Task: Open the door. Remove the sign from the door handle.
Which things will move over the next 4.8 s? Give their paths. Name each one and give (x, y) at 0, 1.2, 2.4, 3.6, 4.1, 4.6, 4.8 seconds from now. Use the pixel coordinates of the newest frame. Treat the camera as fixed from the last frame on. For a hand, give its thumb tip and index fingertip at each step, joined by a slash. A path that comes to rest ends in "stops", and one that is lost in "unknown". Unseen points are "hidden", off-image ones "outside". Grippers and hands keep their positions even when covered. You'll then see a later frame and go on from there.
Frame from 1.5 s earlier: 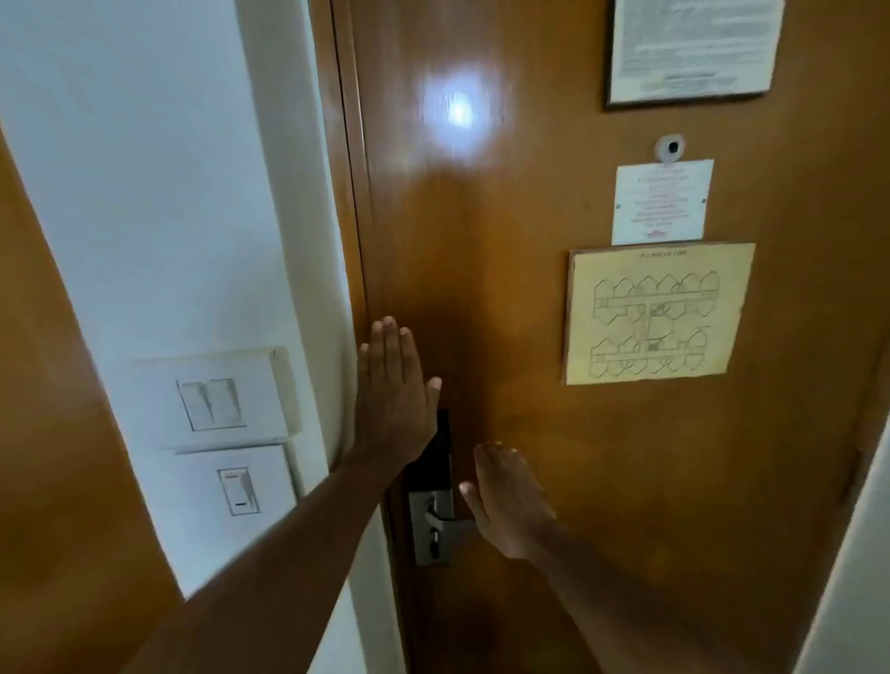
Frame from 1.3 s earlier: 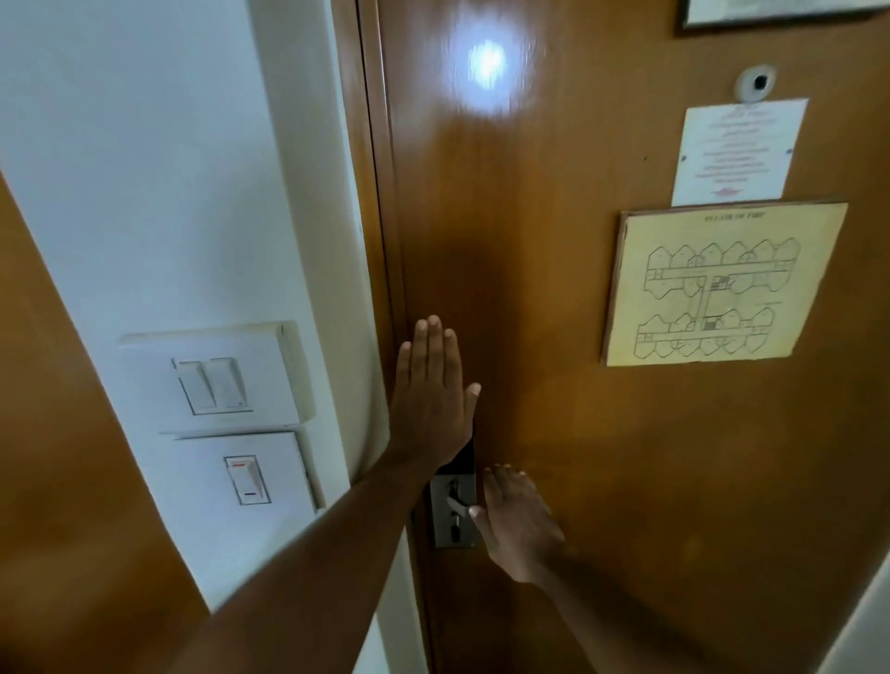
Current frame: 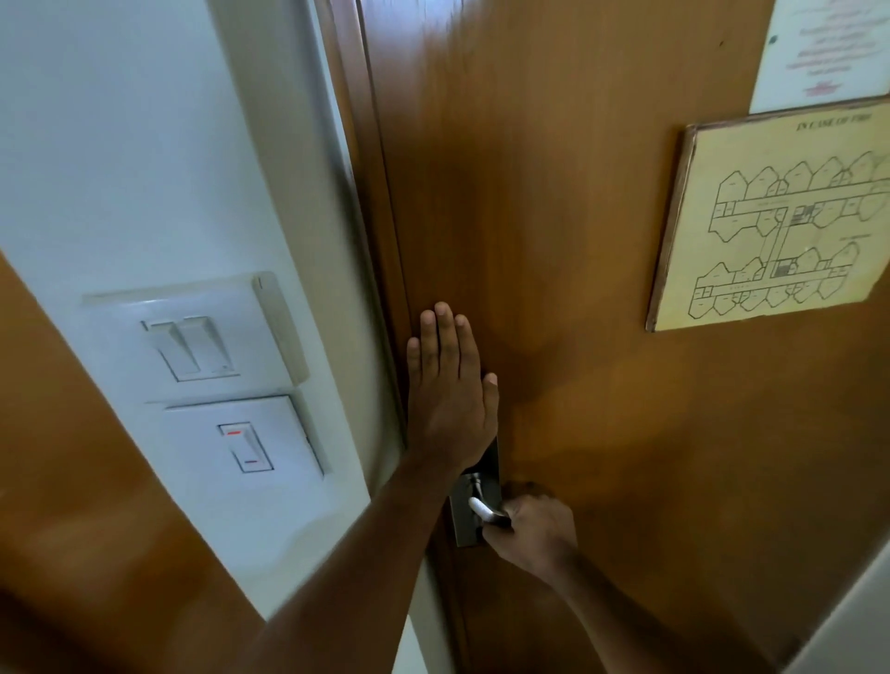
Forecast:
brown wooden door: (640, 333) outside hidden hidden outside hidden hidden
right hand: (484, 524)/(513, 538) outside unknown

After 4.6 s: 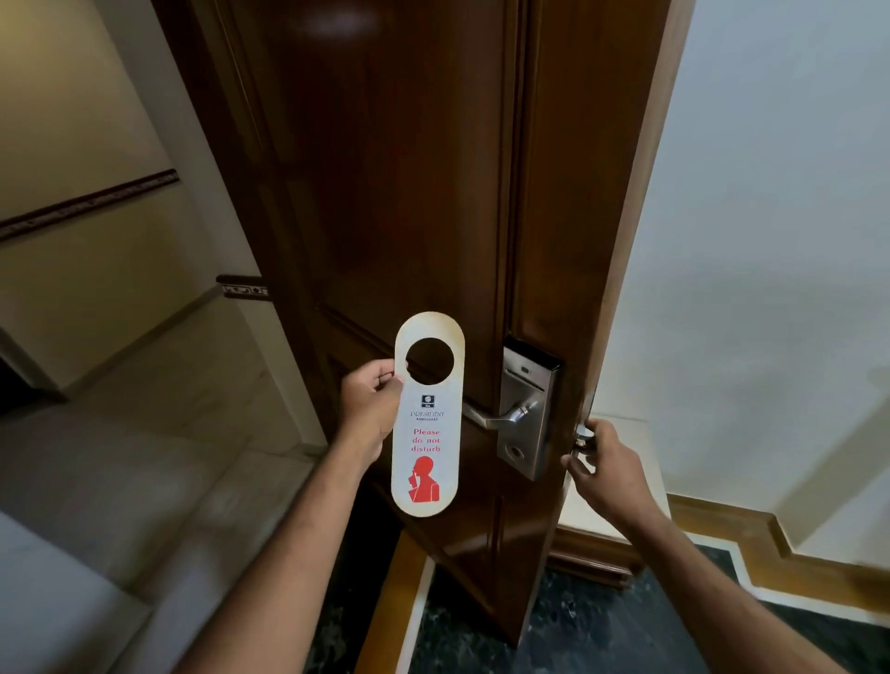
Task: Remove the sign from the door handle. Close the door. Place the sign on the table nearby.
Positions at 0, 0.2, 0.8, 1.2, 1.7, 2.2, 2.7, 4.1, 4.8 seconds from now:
brown wooden door: (438, 278) (440, 276) (403, 294) (298, 309) (135, 340) (61, 343) (26, 319) outside outside
white do-not-disturb sign: (427, 414) (429, 423) (335, 475) (155, 609) outside outside outside outside (496, 400)
left hand: (401, 376)/(409, 368) (396, 383)/(406, 375) (273, 439)/(284, 429) (46, 587)/(34, 579) outside outside outside outside (451, 431)/(423, 390)
right hand: (562, 460)/(579, 427) (560, 469)/(576, 437) (520, 519)/(510, 516) (395, 509)/(382, 471) (263, 539)/(276, 532) (89, 592)/(110, 584) (13, 582)/(25, 574) (130, 508)/(125, 528) (544, 396)/(544, 385)

